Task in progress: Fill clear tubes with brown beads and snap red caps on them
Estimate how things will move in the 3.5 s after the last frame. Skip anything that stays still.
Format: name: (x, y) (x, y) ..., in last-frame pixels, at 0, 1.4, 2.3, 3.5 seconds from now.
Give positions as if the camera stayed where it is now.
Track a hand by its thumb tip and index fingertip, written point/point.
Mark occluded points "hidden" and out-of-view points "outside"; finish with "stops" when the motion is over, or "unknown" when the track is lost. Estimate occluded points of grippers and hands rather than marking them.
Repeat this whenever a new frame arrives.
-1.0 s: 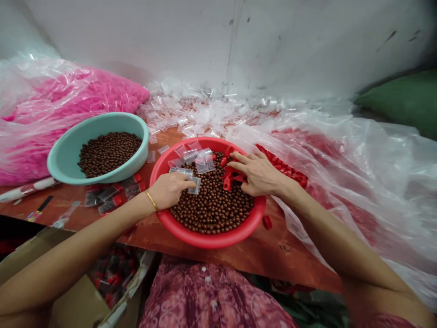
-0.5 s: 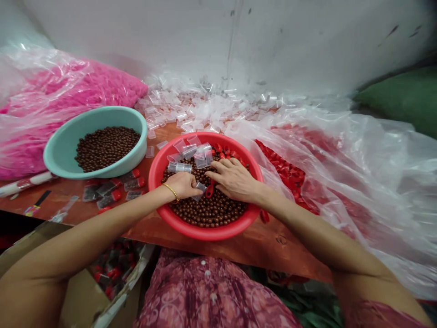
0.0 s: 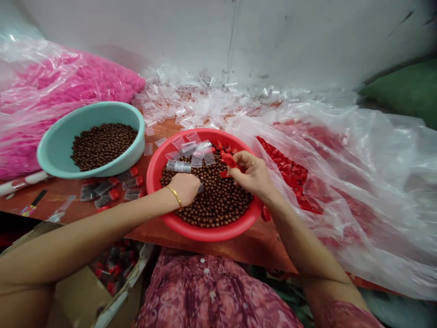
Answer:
clear plastic tube: (200, 189) (219, 185) (208, 180) hidden
red cap: (229, 161) (234, 155) (216, 173) hidden
left hand: (196, 189)/(193, 189) (218, 193)/(218, 192) (218, 190)/(218, 181) unknown
right hand: (230, 167)/(231, 167) (238, 159)/(234, 156) (222, 185)/(210, 167) (225, 166)/(223, 159)

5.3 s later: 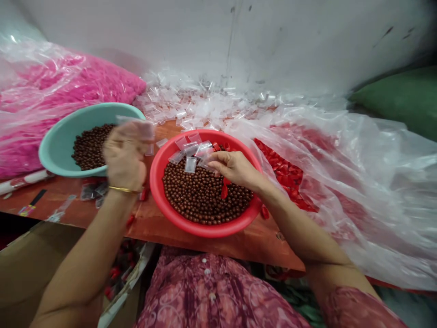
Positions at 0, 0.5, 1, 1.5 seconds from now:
clear plastic tube: (139, 129) (195, 186) (204, 183) (214, 179)
left hand: (144, 128)/(158, 129) (187, 188)/(190, 190) (212, 183)/(213, 182) (222, 188)/(223, 179)
right hand: (205, 163)/(202, 167) (218, 182)/(228, 174) (231, 175)/(228, 166) (233, 170)/(222, 165)

